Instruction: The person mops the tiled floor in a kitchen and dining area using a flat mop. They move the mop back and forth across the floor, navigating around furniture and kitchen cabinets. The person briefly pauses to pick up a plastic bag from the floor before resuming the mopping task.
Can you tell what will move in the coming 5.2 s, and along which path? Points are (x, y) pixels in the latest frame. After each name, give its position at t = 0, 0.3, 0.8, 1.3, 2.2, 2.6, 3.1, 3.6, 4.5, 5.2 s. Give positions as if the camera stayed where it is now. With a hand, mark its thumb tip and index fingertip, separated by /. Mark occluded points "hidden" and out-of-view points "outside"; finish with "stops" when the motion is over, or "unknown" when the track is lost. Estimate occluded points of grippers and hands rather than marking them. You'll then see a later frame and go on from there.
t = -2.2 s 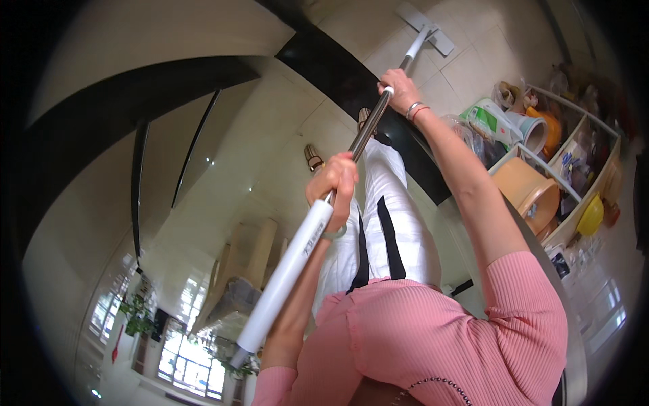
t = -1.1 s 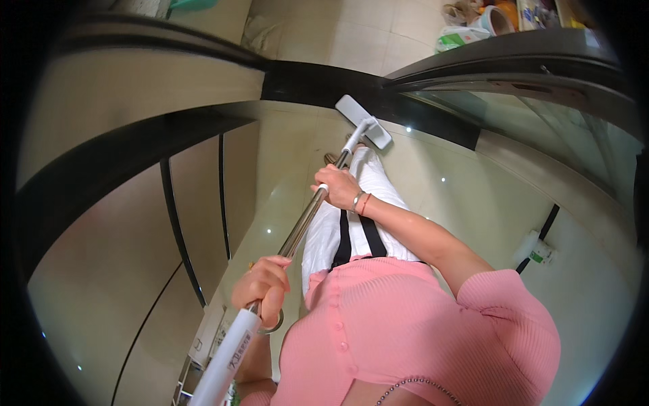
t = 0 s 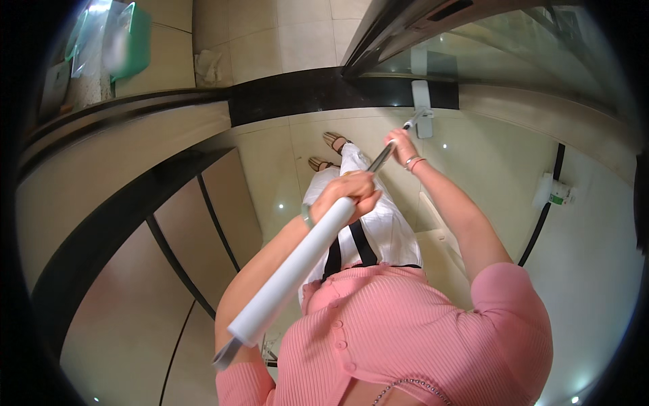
white flat mop with steel pole: (383, 155) (303, 189) (240, 247) (243, 213) (261, 277) (272, 286) (247, 183) (250, 267) (274, 320) (297, 326)
left hand: (375, 192)/(354, 199) (278, 250)/(260, 263) (225, 316)/(223, 334) (231, 296)/(238, 313) (256, 338)/(268, 349) (279, 346)/(282, 356) (249, 241)/(251, 255) (246, 323)/(259, 331) (278, 367)/(289, 370) (310, 372)/(319, 374)
right hand: (382, 141)/(385, 143) (314, 166)/(317, 168) (254, 228)/(253, 226) (262, 189)/(264, 184) (279, 253)/(276, 253) (291, 262)/(289, 258) (261, 150)/(260, 150) (261, 228)/(262, 230) (280, 290)/(281, 288) (303, 301)/(303, 298)

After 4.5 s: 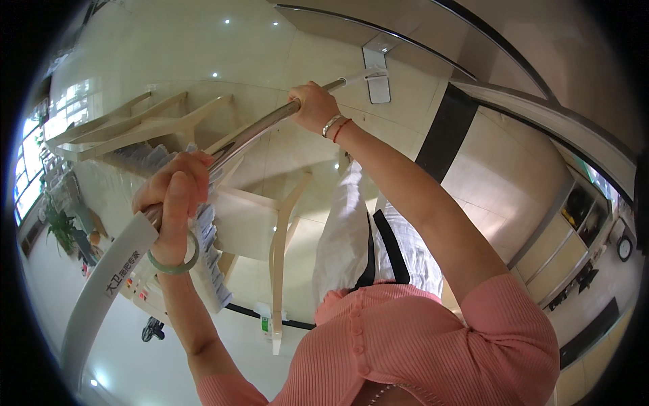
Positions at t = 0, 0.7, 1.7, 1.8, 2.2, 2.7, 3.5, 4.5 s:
white flat mop with steel pole: (276, 117) (231, 141) (430, 212) (445, 209) (385, 179) (317, 177) (479, 183) (412, 203)
left hand: (184, 175)/(183, 213) (158, 226)/(169, 254) (433, 277)/(422, 285) (452, 264)/(442, 270) (371, 246)/(353, 262) (332, 308)/(296, 318) (488, 222)/(480, 225) (425, 306)/(397, 314)
right hand: (293, 106)/(293, 106) (251, 128)/(252, 126) (417, 184)/(420, 185) (429, 183)/(433, 185) (373, 159)/(373, 159) (301, 153)/(301, 150) (469, 164)/(470, 166) (386, 178)/(385, 175)

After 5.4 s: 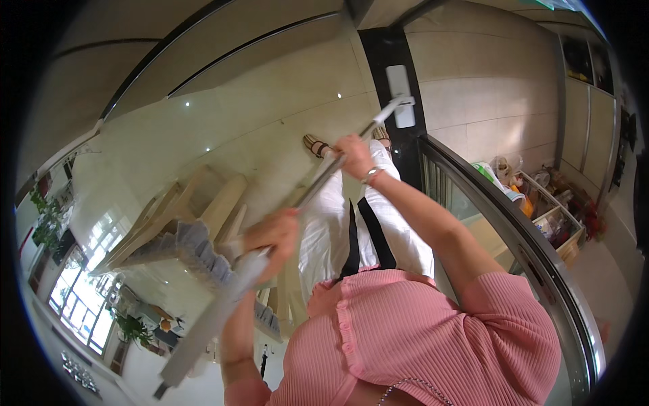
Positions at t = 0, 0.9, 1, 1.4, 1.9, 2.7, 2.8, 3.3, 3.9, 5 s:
white flat mop with steel pole: (329, 173) (363, 165) (394, 154) (425, 155) (244, 206) (388, 145) (417, 130) (378, 164) (356, 216) (370, 188)
left hand: (295, 239)/(283, 247) (353, 242)/(342, 256) (391, 210)/(384, 221) (418, 201)/(407, 214) (213, 295)/(205, 311) (384, 212)/(372, 220) (416, 181)/(403, 188) (357, 218)/(353, 225) (340, 308)/(325, 315) (362, 247)/(347, 250)
right hand: (339, 154)/(337, 154) (360, 151)/(359, 145) (393, 138)/(392, 132) (419, 136)/(421, 137) (255, 191)/(254, 186) (386, 131)/(386, 127) (414, 116)/(414, 113) (379, 148)/(380, 145) (342, 188)/(346, 190) (356, 161)/(359, 167)

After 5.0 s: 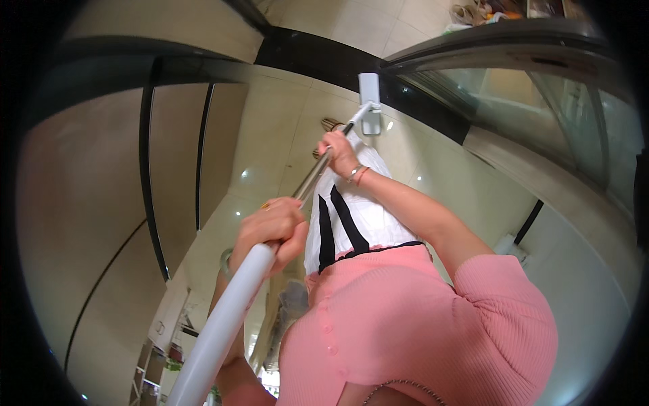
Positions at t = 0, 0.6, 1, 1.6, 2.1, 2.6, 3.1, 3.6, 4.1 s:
white flat mop with steel pole: (320, 165) (241, 242) (247, 217) (225, 204) (193, 258) (267, 233) (368, 226) (285, 242) (206, 274)
left hand: (304, 226)/(282, 240) (235, 301)/(237, 321) (245, 291)/(246, 312) (203, 266)/(207, 277) (162, 308)/(171, 319) (227, 290)/(227, 298) (356, 253)/(342, 259) (258, 293)/(255, 295) (175, 315)/(179, 323)
right hand: (320, 149)/(325, 151) (254, 223)/(253, 221) (266, 191)/(263, 192) (241, 180)/(242, 180) (208, 239)/(211, 236) (280, 208)/(283, 205) (375, 204)/(374, 206) (291, 211)/(294, 212) (216, 245)/(218, 243)

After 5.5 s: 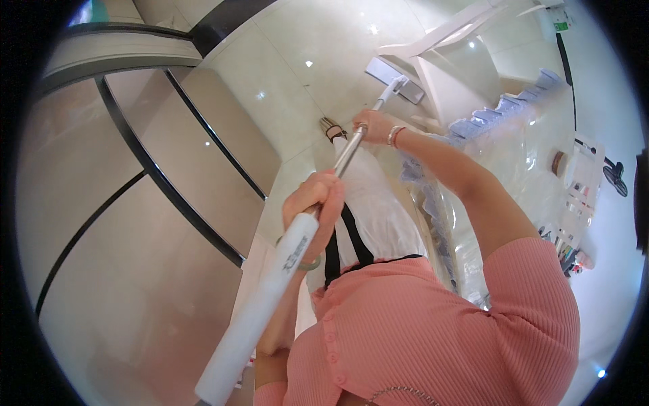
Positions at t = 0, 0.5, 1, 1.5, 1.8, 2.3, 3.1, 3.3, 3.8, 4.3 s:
white flat mop with steel pole: (352, 145) (296, 218) (298, 249) (335, 203) (329, 217) (323, 229) (306, 259) (324, 279) (350, 331) (350, 306)
left hand: (339, 188)/(324, 209) (295, 295)/(284, 313) (303, 325)/(297, 337) (322, 275)/(321, 285) (322, 290)/(318, 305) (332, 318)/(324, 330) (313, 322)/(322, 327) (330, 333)/(338, 337) (350, 371)/(358, 372) (355, 348)/(362, 348)
right hand: (357, 134)/(359, 131) (292, 185)/(297, 187) (296, 212)/(298, 210) (339, 181)/(340, 180) (326, 191)/(329, 190) (316, 198)/(319, 200) (305, 230)/(304, 230) (322, 250)/(322, 251) (350, 310)/(349, 310) (350, 281)/(348, 280)

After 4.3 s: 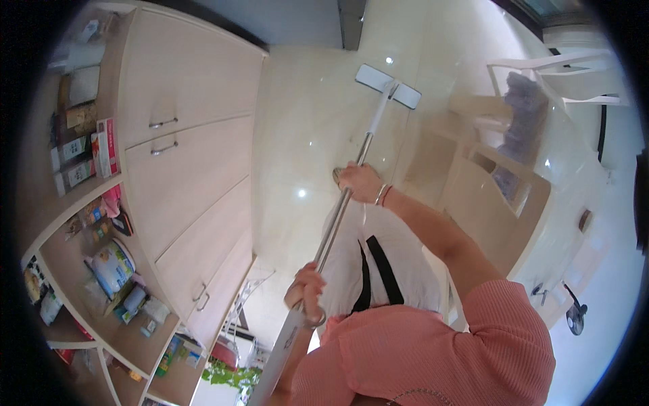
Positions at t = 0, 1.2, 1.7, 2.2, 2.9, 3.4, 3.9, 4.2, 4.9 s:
white flat mop with steel pole: (341, 208) (280, 318) (319, 252) (291, 205) (251, 241) (278, 324) (273, 297) (264, 233) (286, 314)
left hand: (310, 280)/(317, 292) (256, 371)/(267, 375) (291, 315)/(300, 323) (253, 260)/(260, 274) (234, 302)/(244, 312) (265, 375)/(274, 380) (259, 354)/(269, 356) (248, 296)/(259, 300) (266, 367)/(278, 373)
right hand: (350, 189)/(348, 185) (292, 300)/(292, 296) (331, 228)/(331, 227) (313, 175)/(313, 176) (265, 216)/(264, 215) (288, 306)/(288, 305) (283, 278)/(284, 275) (276, 210)/(276, 208) (298, 291)/(296, 290)

